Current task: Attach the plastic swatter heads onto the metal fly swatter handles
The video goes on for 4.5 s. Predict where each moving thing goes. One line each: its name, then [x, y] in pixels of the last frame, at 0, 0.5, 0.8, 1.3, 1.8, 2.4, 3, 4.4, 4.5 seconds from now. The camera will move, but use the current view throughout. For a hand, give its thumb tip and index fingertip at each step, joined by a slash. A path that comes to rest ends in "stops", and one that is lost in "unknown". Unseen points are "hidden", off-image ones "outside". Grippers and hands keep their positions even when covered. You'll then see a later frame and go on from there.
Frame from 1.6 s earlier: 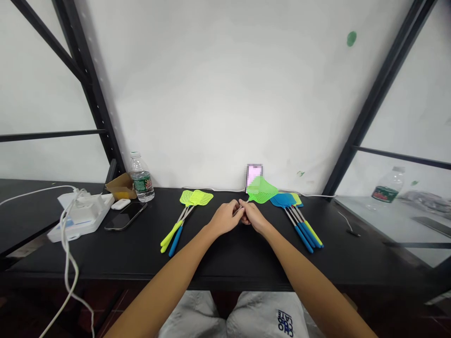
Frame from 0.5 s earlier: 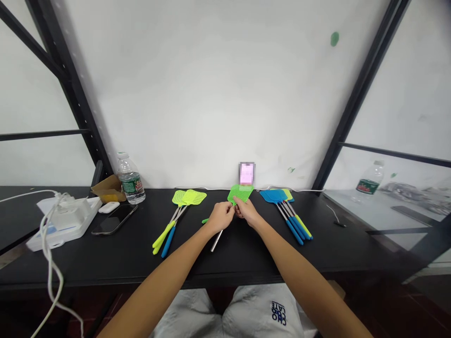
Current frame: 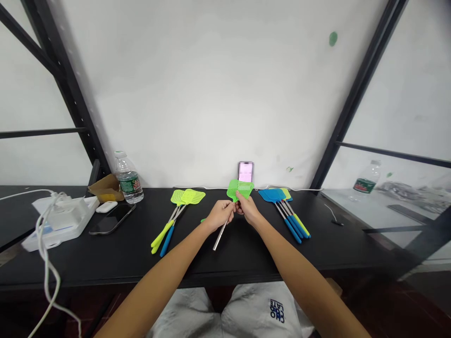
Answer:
green swatter head: [240, 190] [244, 186] [257, 191] [237, 201] [240, 198] [242, 189] stops
left hand: [236, 204]/[234, 212] [239, 203]/[236, 212] [238, 202]/[234, 212] [235, 214]/[231, 219] [234, 215]/[233, 219] [231, 207]/[229, 213] stops
right hand: [235, 191]/[237, 202] [246, 186]/[242, 197] [251, 191]/[254, 195] [239, 205]/[243, 204] [241, 200]/[242, 198] [240, 194]/[242, 195] [241, 194]/[244, 196] [238, 196]/[239, 201] [238, 196]/[239, 201]

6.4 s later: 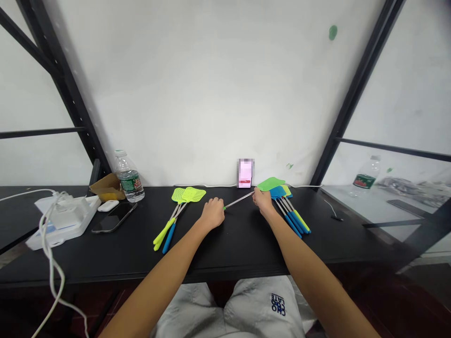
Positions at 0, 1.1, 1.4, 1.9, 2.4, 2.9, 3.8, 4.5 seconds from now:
green swatter head: [271, 184] [252, 189] [252, 188] [252, 189] [271, 183] [269, 184] [268, 185] [252, 188]
left hand: [222, 209]/[222, 209] [233, 205]/[231, 209] [233, 205]/[231, 209] [233, 204]/[232, 209] [232, 205]/[231, 211] stops
right hand: [254, 189]/[258, 194] [237, 193]/[242, 202] [239, 192]/[244, 198] [236, 194]/[244, 198] [255, 186]/[263, 191] [260, 184]/[261, 190] [259, 184]/[259, 190] [240, 190]/[238, 197]

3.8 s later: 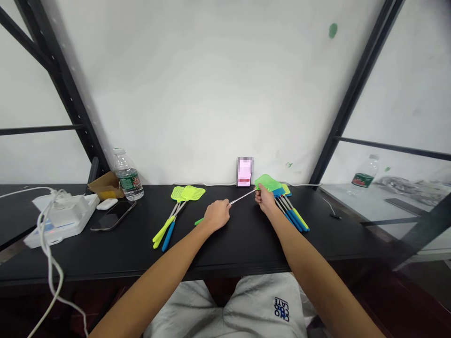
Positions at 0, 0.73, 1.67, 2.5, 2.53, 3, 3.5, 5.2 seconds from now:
green swatter head: [267, 183] [251, 186] [266, 163] [280, 187] stops
telescopic metal swatter rod: [240, 198] [231, 199] [252, 184] [290, 203] stops
green handle grip: [200, 221] [201, 221] [241, 207] [301, 219] stops
left hand: [229, 205]/[228, 210] [228, 203]/[228, 207] [229, 195]/[224, 189] [226, 204]/[214, 199] [227, 204]/[214, 199] [229, 204]/[214, 198] [229, 206]/[220, 200] unknown
right hand: [258, 182]/[258, 189] [240, 188]/[238, 195] [252, 180]/[249, 191] [284, 196]/[290, 198] [284, 196]/[290, 198] [274, 191]/[277, 197] [180, 217]/[176, 212] unknown

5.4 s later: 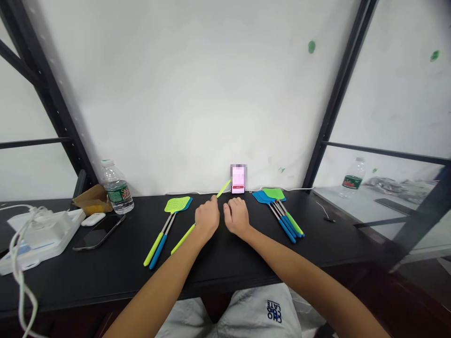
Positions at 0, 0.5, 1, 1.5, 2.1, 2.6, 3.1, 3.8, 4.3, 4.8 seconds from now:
neon yellow swatter head: [224, 188] [230, 193] [232, 198] [234, 197] [234, 196] [233, 195] [235, 196] [236, 202] stops
telescopic metal swatter rod: [207, 210] [212, 212] [216, 216] [216, 215] [215, 216] [214, 215] [210, 217] stops
neon yellow handle grip: [183, 239] [186, 239] [190, 239] [190, 239] [186, 241] hidden hidden [173, 250] stops
left hand: [214, 205]/[214, 201] [218, 207]/[219, 209] [221, 213]/[222, 215] [223, 209]/[222, 215] [226, 206]/[221, 215] [224, 204]/[219, 214] [226, 205]/[217, 219] [225, 209]/[219, 224] stops
right hand: [222, 206]/[224, 211] [221, 197]/[223, 211] [227, 202]/[228, 209] [229, 202]/[230, 208] [231, 201]/[231, 207] [228, 200]/[228, 205] [237, 195]/[235, 192] [242, 197]/[243, 196] [241, 201]/[239, 194] [240, 201]/[241, 197]

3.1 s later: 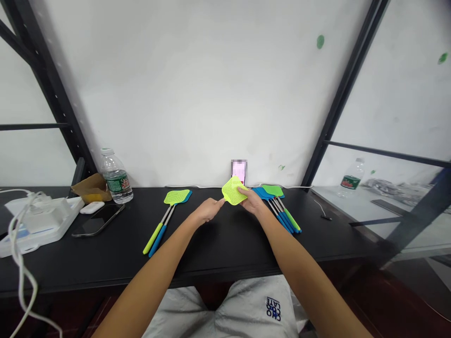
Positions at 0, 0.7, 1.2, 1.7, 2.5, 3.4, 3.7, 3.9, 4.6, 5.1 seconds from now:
neon yellow swatter head: [235, 191] [235, 194] [234, 195] [234, 194] [233, 196] [234, 196] [234, 196] [235, 197] [236, 197] [236, 204]
right hand: [237, 189]/[235, 187] [242, 192]/[243, 191] [240, 196]/[238, 189] [240, 196]/[240, 192] [243, 197]/[238, 191] [244, 196]/[239, 189] [243, 198]/[240, 194] [242, 196]/[241, 194] [245, 195]/[243, 192] [245, 198]/[245, 197]

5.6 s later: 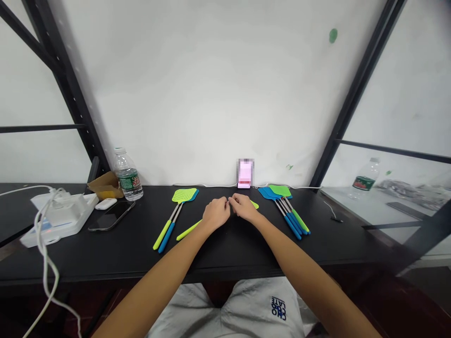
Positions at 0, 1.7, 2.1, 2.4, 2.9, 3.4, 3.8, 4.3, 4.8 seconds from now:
telescopic metal swatter rod: [218, 210] hidden [235, 207] [226, 213] [222, 220] [222, 219] [237, 210] [233, 208] [238, 200]
neon yellow handle grip: [188, 230] hidden [204, 212] [198, 200] stops
left hand: [228, 203]/[226, 208] [221, 204]/[218, 206] [233, 197]/[230, 204] [237, 206]/[233, 213] [234, 204]/[232, 212] [235, 204]/[232, 212] [241, 208]/[235, 217] [236, 206]/[234, 214] [237, 203]/[235, 212]

